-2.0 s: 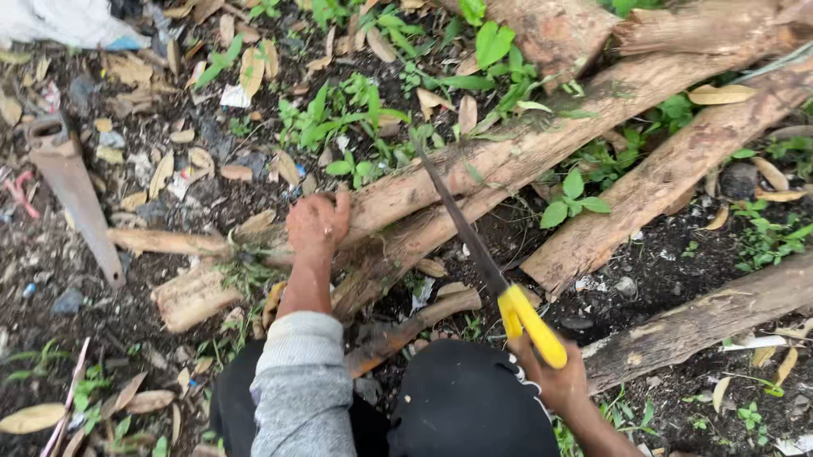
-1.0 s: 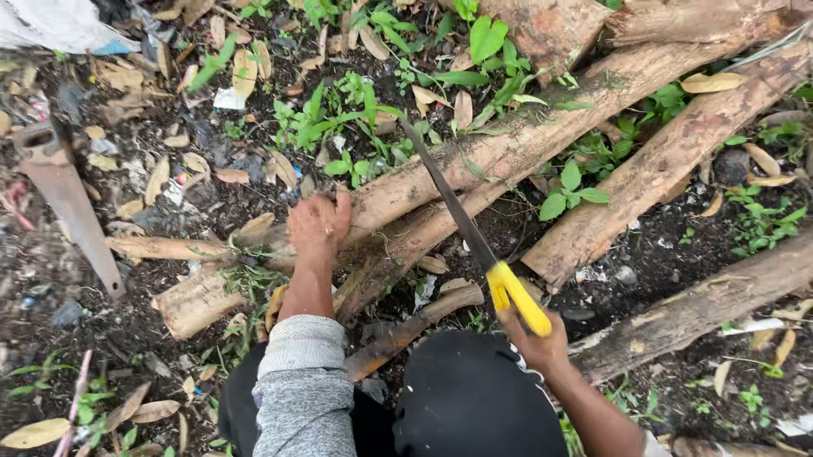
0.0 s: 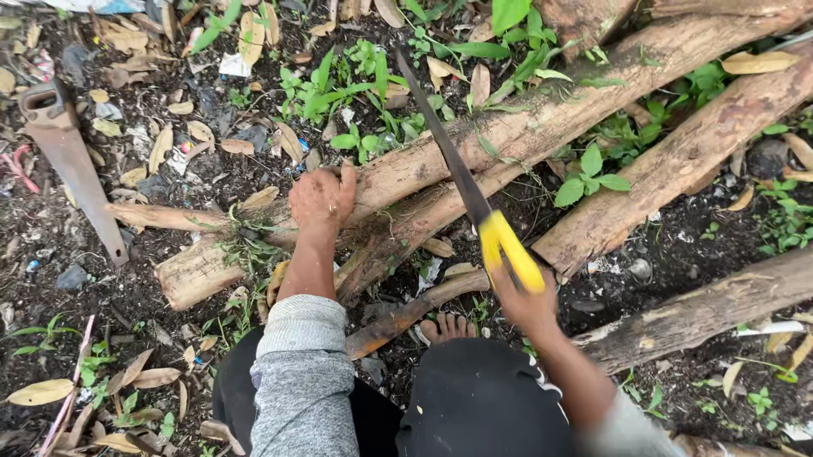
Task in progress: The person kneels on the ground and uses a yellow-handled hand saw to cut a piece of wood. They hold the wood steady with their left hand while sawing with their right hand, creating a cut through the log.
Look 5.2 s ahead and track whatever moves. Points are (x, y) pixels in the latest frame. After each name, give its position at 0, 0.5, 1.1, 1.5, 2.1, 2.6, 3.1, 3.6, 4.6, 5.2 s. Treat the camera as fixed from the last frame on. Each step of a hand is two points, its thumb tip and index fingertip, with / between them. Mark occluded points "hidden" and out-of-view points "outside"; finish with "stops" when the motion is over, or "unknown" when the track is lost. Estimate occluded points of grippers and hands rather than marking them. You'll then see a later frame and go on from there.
yellow-handled hand saw: (465, 184) (450, 148) (441, 130) (450, 133) (438, 117) (433, 107) (439, 114) (432, 107) (441, 124) (469, 172)
long log with a branch stub: (480, 146) (481, 140) (485, 143) (513, 129) (500, 128) (504, 133) (497, 133) (494, 130) (486, 142) (490, 145)
right hand: (489, 258)/(496, 246) (488, 240)/(506, 230) (465, 203)/(471, 206) (471, 156)/(472, 149) (468, 182)/(475, 196) (462, 178)/(472, 177) (467, 190)/(482, 192) (465, 200)/(488, 205) (468, 213)/(488, 214) (497, 255)/(510, 251)

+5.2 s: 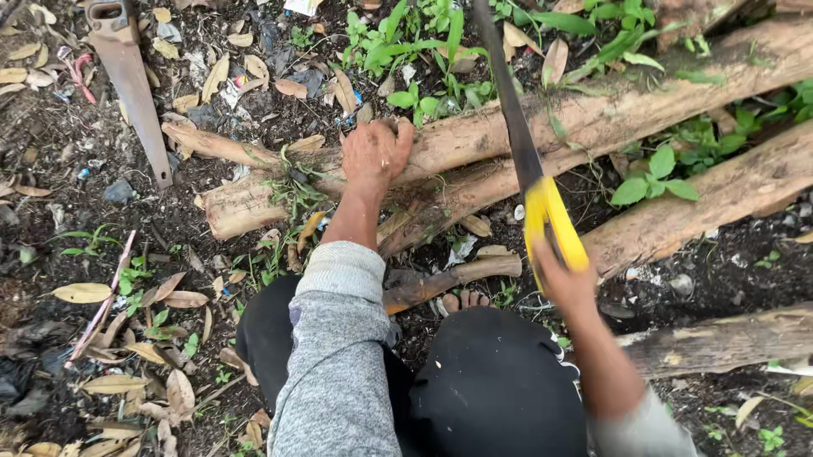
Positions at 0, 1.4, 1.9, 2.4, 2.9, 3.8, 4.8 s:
yellow-handled hand saw: (523, 152) (508, 124) (514, 155) (514, 154) (519, 175) (515, 122) (705, 238)
left hand: (406, 123)/(393, 130) (402, 127)/(389, 129) (398, 125)/(387, 123) (398, 123)/(387, 123) (404, 123)/(389, 124) (406, 123)/(391, 123) (452, 177)/(439, 114)
right hand: (535, 242)/(548, 241) (522, 227)/(538, 229) (536, 258)/(550, 249) (530, 256)/(538, 249) (530, 244)/(548, 235) (534, 187)/(536, 196) (489, 287)/(486, 262)

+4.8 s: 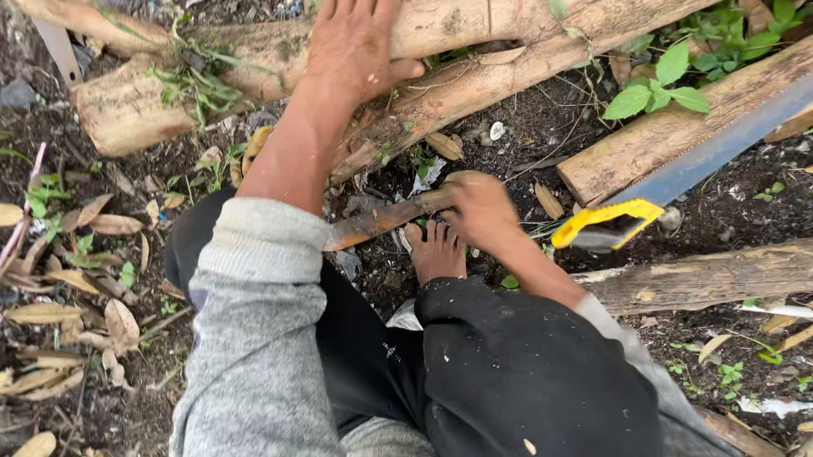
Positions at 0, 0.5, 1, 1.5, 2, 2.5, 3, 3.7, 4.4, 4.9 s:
yellow-handled hand saw: (692, 168) (692, 168) (692, 168) (692, 168) (692, 168) (692, 168) (692, 168) (692, 168) (700, 152) (696, 150)
rusty machete: (391, 216) (488, 229) (635, 61) (790, 50) (807, 41) (686, 2) (581, 4) (577, 81) (510, 160) (510, 160)
long log with a branch stub: (540, 13) outside (533, 6) (534, 6) (537, 6) (537, 2) outside outside outside outside
left hand: (414, 75)/outside (235, 3)/(186, 15) (196, 29)/(145, 19) (198, 23)/(154, 16) (197, 28)/(157, 19) (200, 16)/(157, 11) (198, 12)/(147, 7) (196, 3)/(154, 6) (522, 41)/outside outside
right hand: (456, 213)/(454, 185) (538, 274)/(546, 261) (524, 173)/(522, 172) (610, 114)/(628, 93) (594, 95)/(590, 108) (607, 80)/(598, 84) (556, 94)/(558, 93) (531, 148)/(532, 148) (530, 217)/(570, 201) (554, 245)/(580, 224)

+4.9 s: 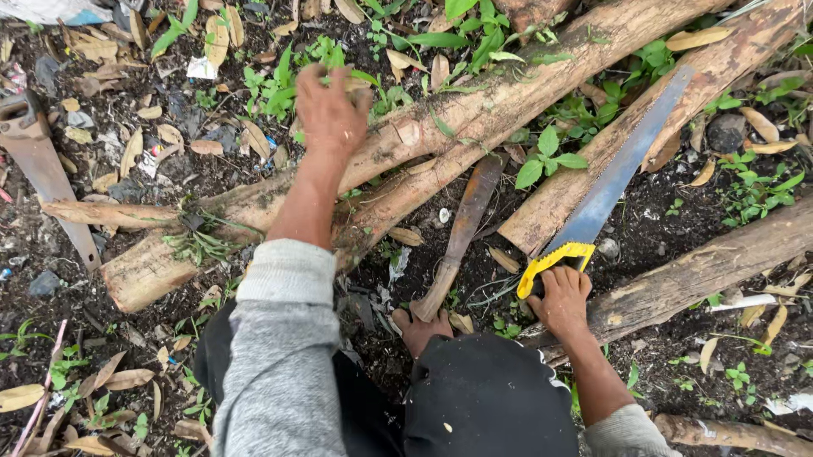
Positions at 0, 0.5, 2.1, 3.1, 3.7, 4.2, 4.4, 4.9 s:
yellow-handled hand saw: (606, 190) (659, 231) (405, 180) (416, 184) (404, 161) (390, 138) (381, 125) (407, 163)
long log with a branch stub: (442, 123) (442, 123) (442, 123) (450, 132) stops
left hand: (381, 95)/(360, 74) (434, 230)/(433, 217) outside (305, 178)/(285, 185) (304, 175)/(285, 182) (306, 177)/(287, 181) (307, 183)/(286, 192) (303, 180)/(282, 179)
right hand: (526, 297)/(540, 273) (645, 342)/(639, 337) (462, 231)/(466, 235) (480, 271)/(486, 273) (466, 251)/(476, 236) (458, 238)/(475, 225) (452, 228)/(467, 222) (472, 269)/(485, 252)

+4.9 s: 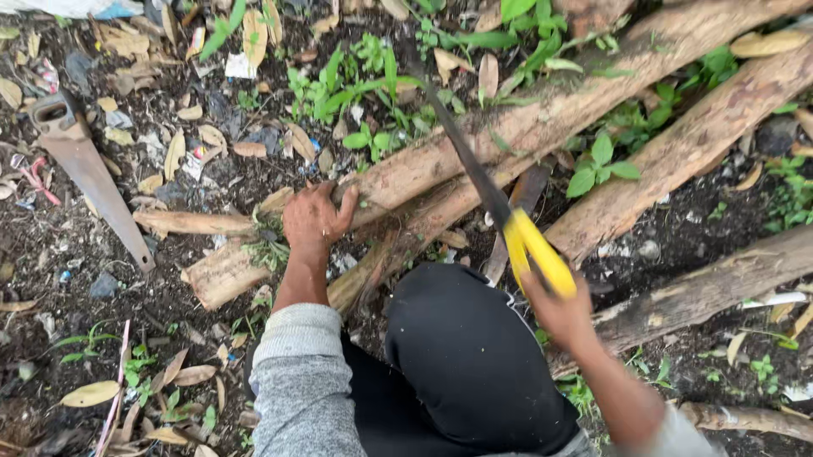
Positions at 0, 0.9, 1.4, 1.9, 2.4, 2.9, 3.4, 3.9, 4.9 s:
yellow-handled hand saw: (489, 194) (494, 212) (512, 235) (532, 257) (513, 238) (504, 230) (494, 209) (473, 171) (464, 145)
right hand: (521, 274)/(531, 256) (522, 282)/(524, 266) (540, 305)/(545, 289) (552, 313)/(559, 298) (532, 284)/(534, 266) (528, 291)/(529, 269) (517, 275)/(519, 263) (501, 241)/(509, 234) (503, 225)/(535, 221)

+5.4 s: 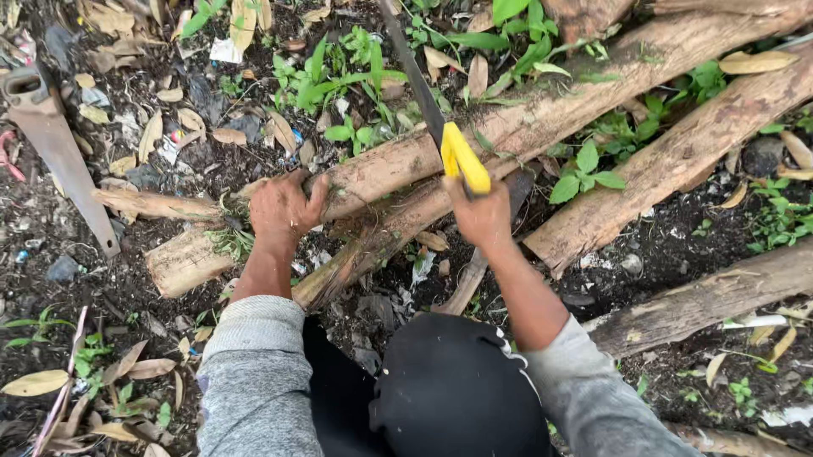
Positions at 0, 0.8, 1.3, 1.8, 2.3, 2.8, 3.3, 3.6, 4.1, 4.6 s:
yellow-handled hand saw: (428, 108) (452, 159) (436, 136) (424, 129) (422, 129) (432, 127) (449, 152) (437, 121) (456, 177) (593, 141)
left hand: (323, 178)/(304, 180) (330, 175)/(307, 172) (324, 176)/(305, 179) (320, 179)/(305, 181) (312, 182)/(297, 183) (323, 174)/(303, 173) (328, 178)/(310, 177) (326, 173)/(308, 172) (329, 172)/(306, 172) (326, 161)/(302, 168)
right hand: (460, 204)/(482, 203) (480, 239)/(493, 235) (466, 217)/(491, 212) (452, 220)/(462, 215) (450, 225)/(461, 222) (462, 215)/(466, 215) (470, 225)/(496, 213) (470, 201)/(487, 207) (493, 255)/(496, 246) (597, 240)/(599, 242)

